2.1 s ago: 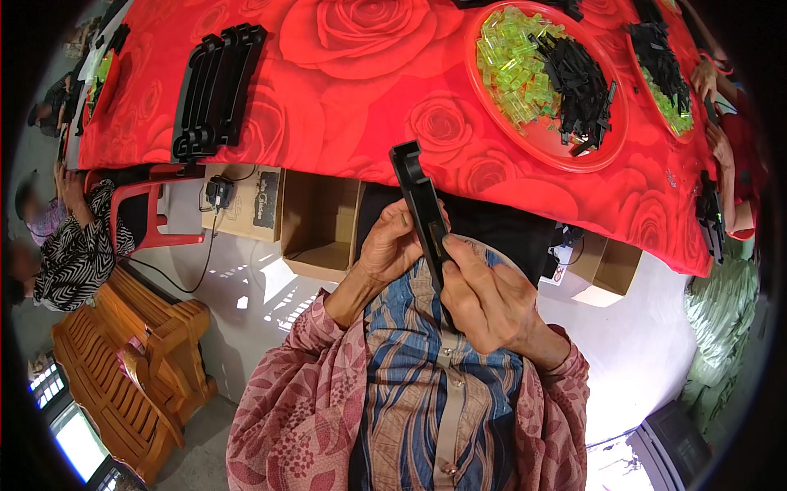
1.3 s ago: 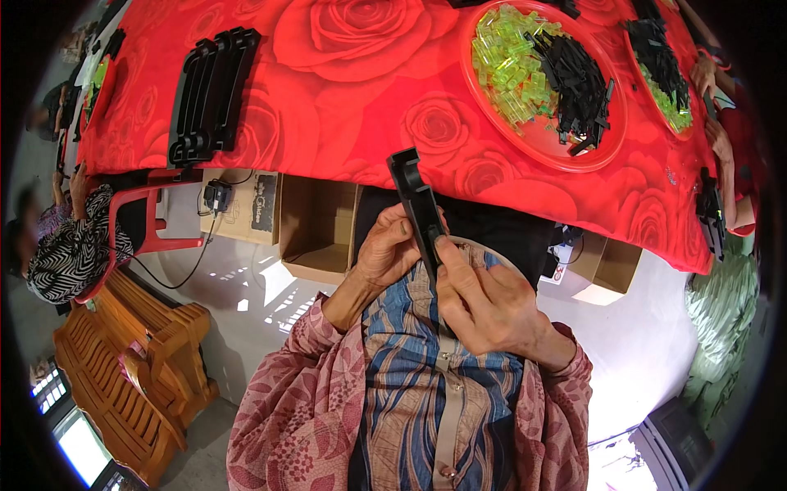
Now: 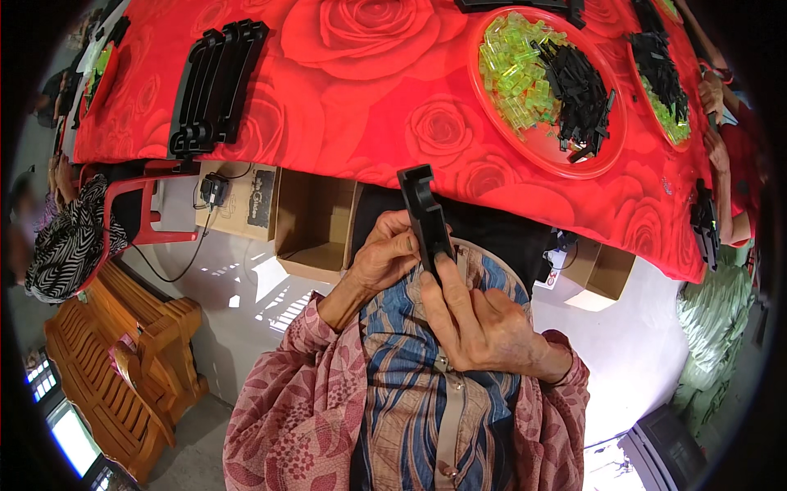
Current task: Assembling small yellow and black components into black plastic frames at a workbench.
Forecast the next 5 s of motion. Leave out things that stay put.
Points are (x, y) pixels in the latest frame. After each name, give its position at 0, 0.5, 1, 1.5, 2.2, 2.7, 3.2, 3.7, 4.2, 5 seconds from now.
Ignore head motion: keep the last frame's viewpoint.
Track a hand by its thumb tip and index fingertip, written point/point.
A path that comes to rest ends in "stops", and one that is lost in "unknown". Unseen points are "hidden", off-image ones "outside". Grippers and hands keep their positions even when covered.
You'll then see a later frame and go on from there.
long black plastic frame: (433, 241) (423, 232) (436, 230) (428, 289) (476, 215) (479, 194) stops
left hand: (409, 243)/(439, 223) (425, 227)/(430, 198) (410, 231)/(411, 199) (425, 285)/(448, 283) (450, 241)/(453, 220) (455, 229)/(457, 211) (451, 227)/(453, 206) (463, 223)/(464, 199) (476, 242)/(455, 194) (462, 222)/(465, 208)
right hand: (450, 300)/(439, 277) (445, 278)/(439, 251) (479, 259)/(469, 232) (476, 307)/(467, 295) (503, 254)/(505, 220) (489, 221)/(500, 193) (476, 229)/(485, 203) (473, 225)/(488, 205) (461, 240)/(481, 218) (478, 209)/(482, 209)

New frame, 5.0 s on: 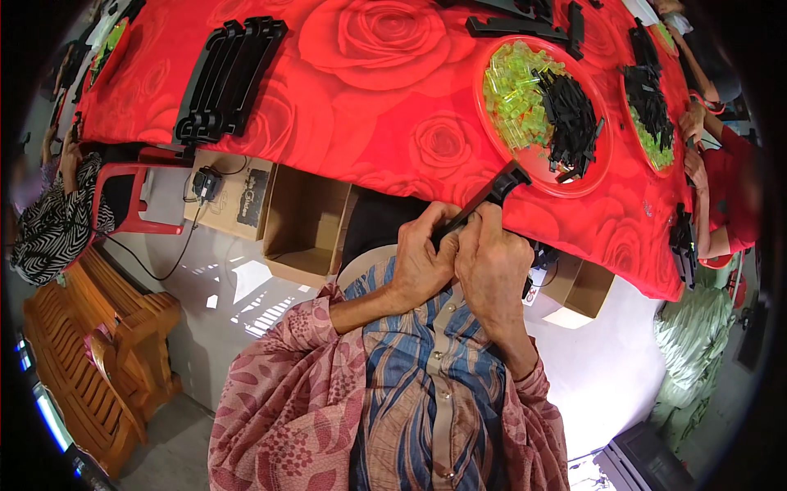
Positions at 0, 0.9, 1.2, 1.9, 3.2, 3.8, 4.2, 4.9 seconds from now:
long black plastic frame: (472, 207) (462, 206) (467, 201) (468, 198) (461, 269) (457, 275) (457, 266) (457, 279)
left hand: (454, 231)/(457, 219) (449, 223)/(451, 214) (449, 222)/(450, 214) (448, 215)/(446, 211) (430, 275)/(443, 270) (434, 278)/(438, 277) (426, 270)/(436, 270) (439, 278)/(445, 273)
right hand: (471, 219)/(475, 219) (466, 209)/(471, 209) (466, 208)/(481, 209) (469, 203)/(481, 218) (477, 242)/(484, 258) (478, 243)/(486, 259) (469, 241)/(482, 249) (475, 284)/(473, 278)

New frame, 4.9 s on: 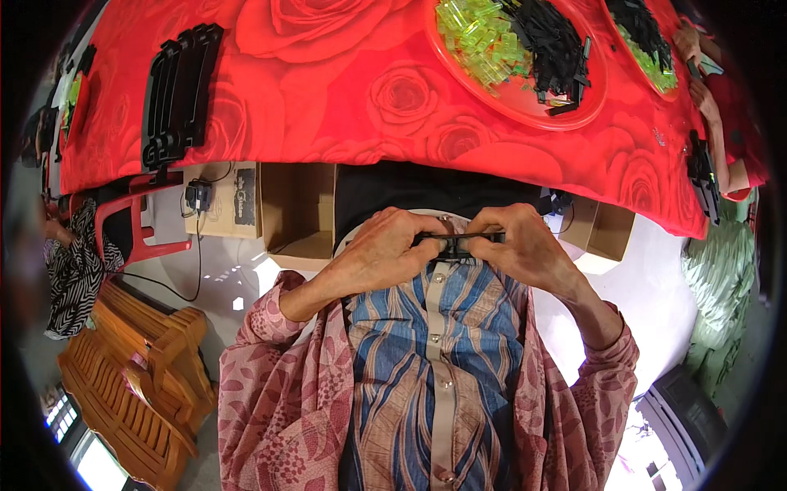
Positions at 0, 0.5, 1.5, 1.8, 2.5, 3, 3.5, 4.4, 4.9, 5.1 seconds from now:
long black plastic frame: (454, 243) (446, 243) (446, 240) (447, 241) (446, 240) (445, 209) (459, 167) (456, 187) stops
left hand: (433, 246)/(441, 239) (428, 249)/(434, 242) (424, 246)/(429, 246) (431, 246)/(436, 241) (429, 244)/(434, 239) (421, 226)/(429, 219) (443, 199)/(440, 170) (442, 195)/(457, 178) (436, 177)/(457, 179) (437, 176)/(458, 180)
right hand: (475, 247)/(473, 240) (464, 249)/(468, 241) (465, 246)/(467, 239) (465, 250)/(468, 243) (465, 246)/(471, 236) (495, 182)/(496, 150) (462, 191)/(476, 169) (464, 195)/(470, 183) (461, 194)/(465, 178) (460, 194)/(463, 179)

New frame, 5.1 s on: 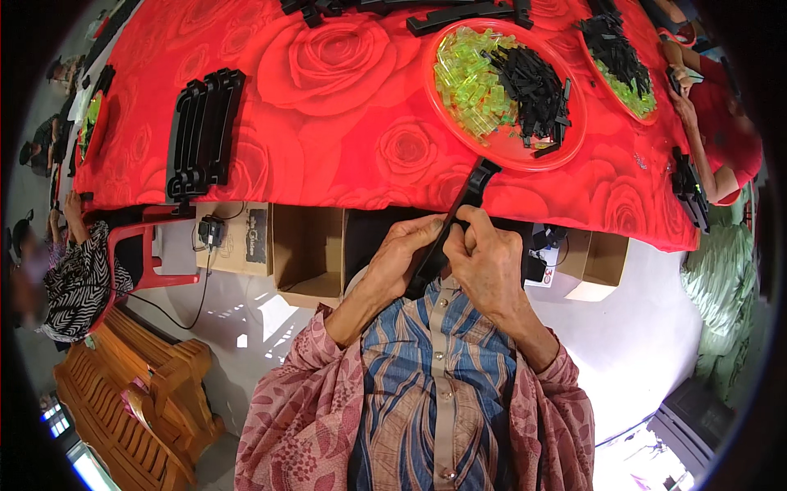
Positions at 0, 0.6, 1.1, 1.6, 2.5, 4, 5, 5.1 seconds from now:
long black plastic frame: (450, 227) (448, 224) (440, 219) (436, 205) (437, 214) (445, 204) (336, 251) (337, 254)
left hand: (437, 217)/(456, 220) (434, 216)/(452, 220) (434, 219)/(444, 221) (425, 212)/(435, 220) (422, 222)/(422, 218) (435, 221)/(431, 211) (332, 250)/(334, 247) (341, 262)/(343, 259)
right hand: (458, 232)/(459, 219) (454, 241)/(467, 241) (455, 249)/(467, 246) (453, 248)/(463, 238) (456, 236)/(457, 218) (450, 227)/(447, 209) (453, 247)/(429, 236) (451, 248)/(426, 237)

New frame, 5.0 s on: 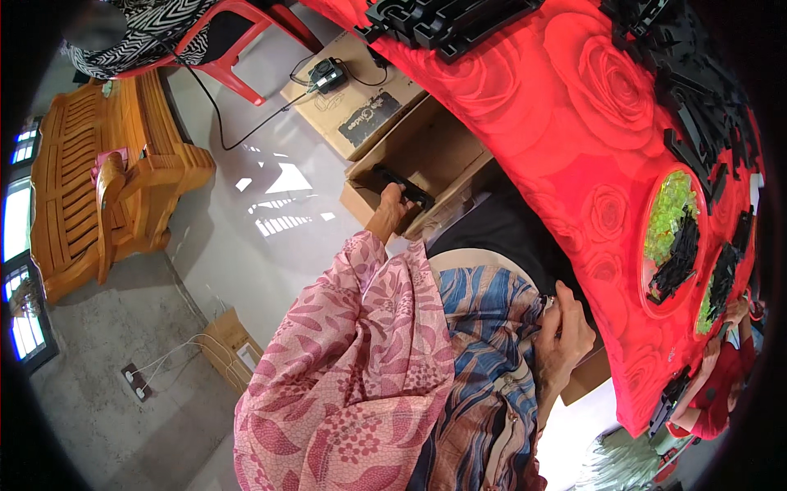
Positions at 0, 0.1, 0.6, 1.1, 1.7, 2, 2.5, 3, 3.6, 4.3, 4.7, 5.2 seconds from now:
long black plastic frame: (402, 188) (396, 190) (387, 194) (390, 194) (427, 185) (424, 186) (438, 191) (426, 182) (503, 185) (408, 191) (406, 170) (456, 168)
left hand: (400, 185)/(404, 184) (394, 198)/(397, 198) (389, 191)/(393, 189) (388, 187)/(389, 190) (418, 173)/(424, 178) (417, 174)/(423, 178) (421, 178)/(426, 185) (406, 178)/(410, 177) (428, 160)/(449, 156) (396, 181)/(403, 184) (390, 167)/(392, 164) (452, 177)/(460, 172)
right hand: (564, 304)/(562, 283) (563, 303)/(560, 282) (556, 298)/(555, 279) (553, 298)/(553, 280) (549, 299)/(552, 281) (546, 296)/(547, 282) (531, 292)/(538, 275) (541, 296)/(543, 280) (542, 294)/(542, 282) (552, 300)/(552, 284) (542, 304)/(541, 288) (552, 295)/(552, 279)

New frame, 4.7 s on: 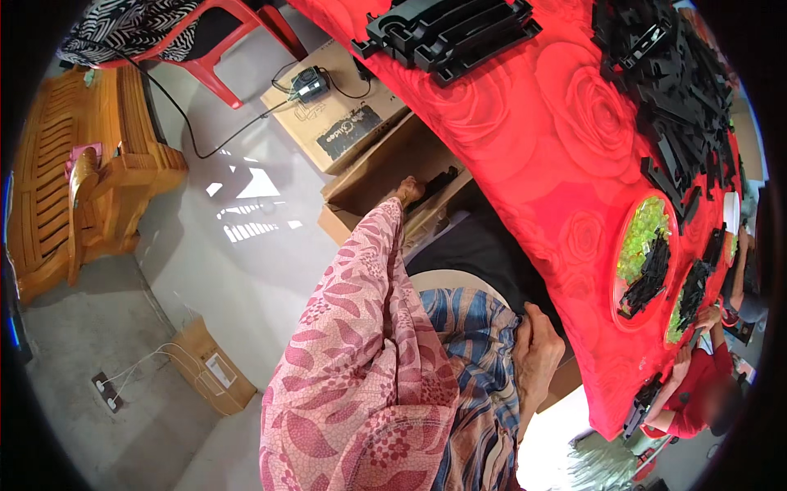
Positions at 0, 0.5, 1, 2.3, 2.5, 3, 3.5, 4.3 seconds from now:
long black plastic frame: (430, 188) (475, 192) (484, 205) stops
left hand: (416, 183)/(418, 181) (470, 204)/(478, 202) (443, 190)/(449, 192) (487, 43)/(466, 1) (491, 43)/(477, 7) (497, 51)/outside (511, 50)/outside (535, 82)/(532, 20)

